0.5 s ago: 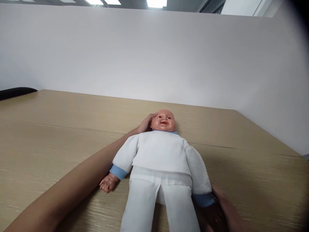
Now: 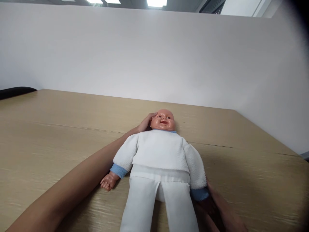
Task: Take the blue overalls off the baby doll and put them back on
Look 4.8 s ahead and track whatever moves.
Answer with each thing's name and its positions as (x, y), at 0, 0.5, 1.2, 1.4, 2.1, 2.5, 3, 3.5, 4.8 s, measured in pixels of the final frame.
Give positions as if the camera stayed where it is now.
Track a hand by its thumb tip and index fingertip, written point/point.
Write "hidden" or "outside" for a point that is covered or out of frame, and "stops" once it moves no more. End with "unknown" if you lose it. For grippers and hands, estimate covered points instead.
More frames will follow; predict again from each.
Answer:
baby doll in white outfit: (160, 166) (158, 159) (157, 147) stops

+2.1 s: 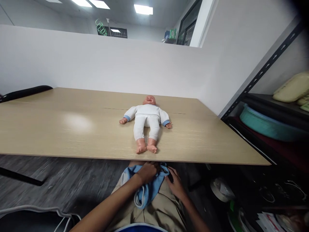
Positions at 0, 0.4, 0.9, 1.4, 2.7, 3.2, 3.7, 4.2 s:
blue fleece overalls: (149, 186) (150, 185) (162, 192) (155, 148) (154, 127) (152, 126) (151, 138) (152, 139)
left hand: (158, 177)/(159, 173) (153, 173)/(152, 175) (155, 201)/(157, 176) (158, 137)/(154, 129) (145, 106)/(147, 114) (139, 120)/(138, 128) (145, 145)/(148, 132) (145, 130)/(146, 131)
right hand: (166, 175)/(165, 168) (163, 185)/(162, 176) (171, 160)/(166, 167) (164, 147)/(159, 139) (155, 115)/(149, 119) (160, 121)/(146, 124) (157, 149)/(145, 132) (152, 133)/(152, 135)

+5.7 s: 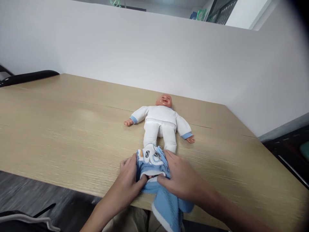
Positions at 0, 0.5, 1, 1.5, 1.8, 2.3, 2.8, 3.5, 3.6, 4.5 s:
blue fleece overalls: (159, 179) (159, 163) (162, 159) (166, 163) (168, 162) (171, 161) (173, 161) (173, 158) (173, 159) (176, 153)
left hand: (144, 173)/(146, 159) (142, 152)/(142, 148) (144, 152)/(141, 135) (169, 155)/(164, 141) (171, 147)/(174, 141) (176, 156)/(182, 157) (175, 157)/(178, 154) (177, 154)/(180, 155) (177, 155)/(182, 155) (175, 158)/(187, 152)
right hand: (161, 174)/(157, 163) (159, 162)/(160, 158) (170, 154)/(165, 142) (173, 156)/(170, 146) (179, 160)/(175, 158) (182, 171)/(181, 169) (181, 154)/(172, 154) (184, 164)/(179, 167) (185, 169)/(182, 169) (204, 153)/(196, 165)

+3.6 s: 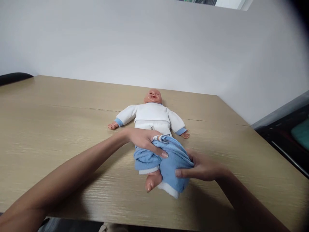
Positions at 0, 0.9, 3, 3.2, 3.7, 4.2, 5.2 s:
blue fleece overalls: (164, 162) (166, 157) (170, 173) (169, 168) (167, 159) (167, 164) (156, 159)
left hand: (168, 159)/(175, 156) (163, 165)/(180, 153) (173, 171)/(173, 149) (175, 167)/(176, 146) (174, 161)/(175, 151) (158, 178)/(161, 153) (141, 132)/(141, 135)
right hand: (177, 174)/(175, 172) (197, 156)/(190, 169) unknown

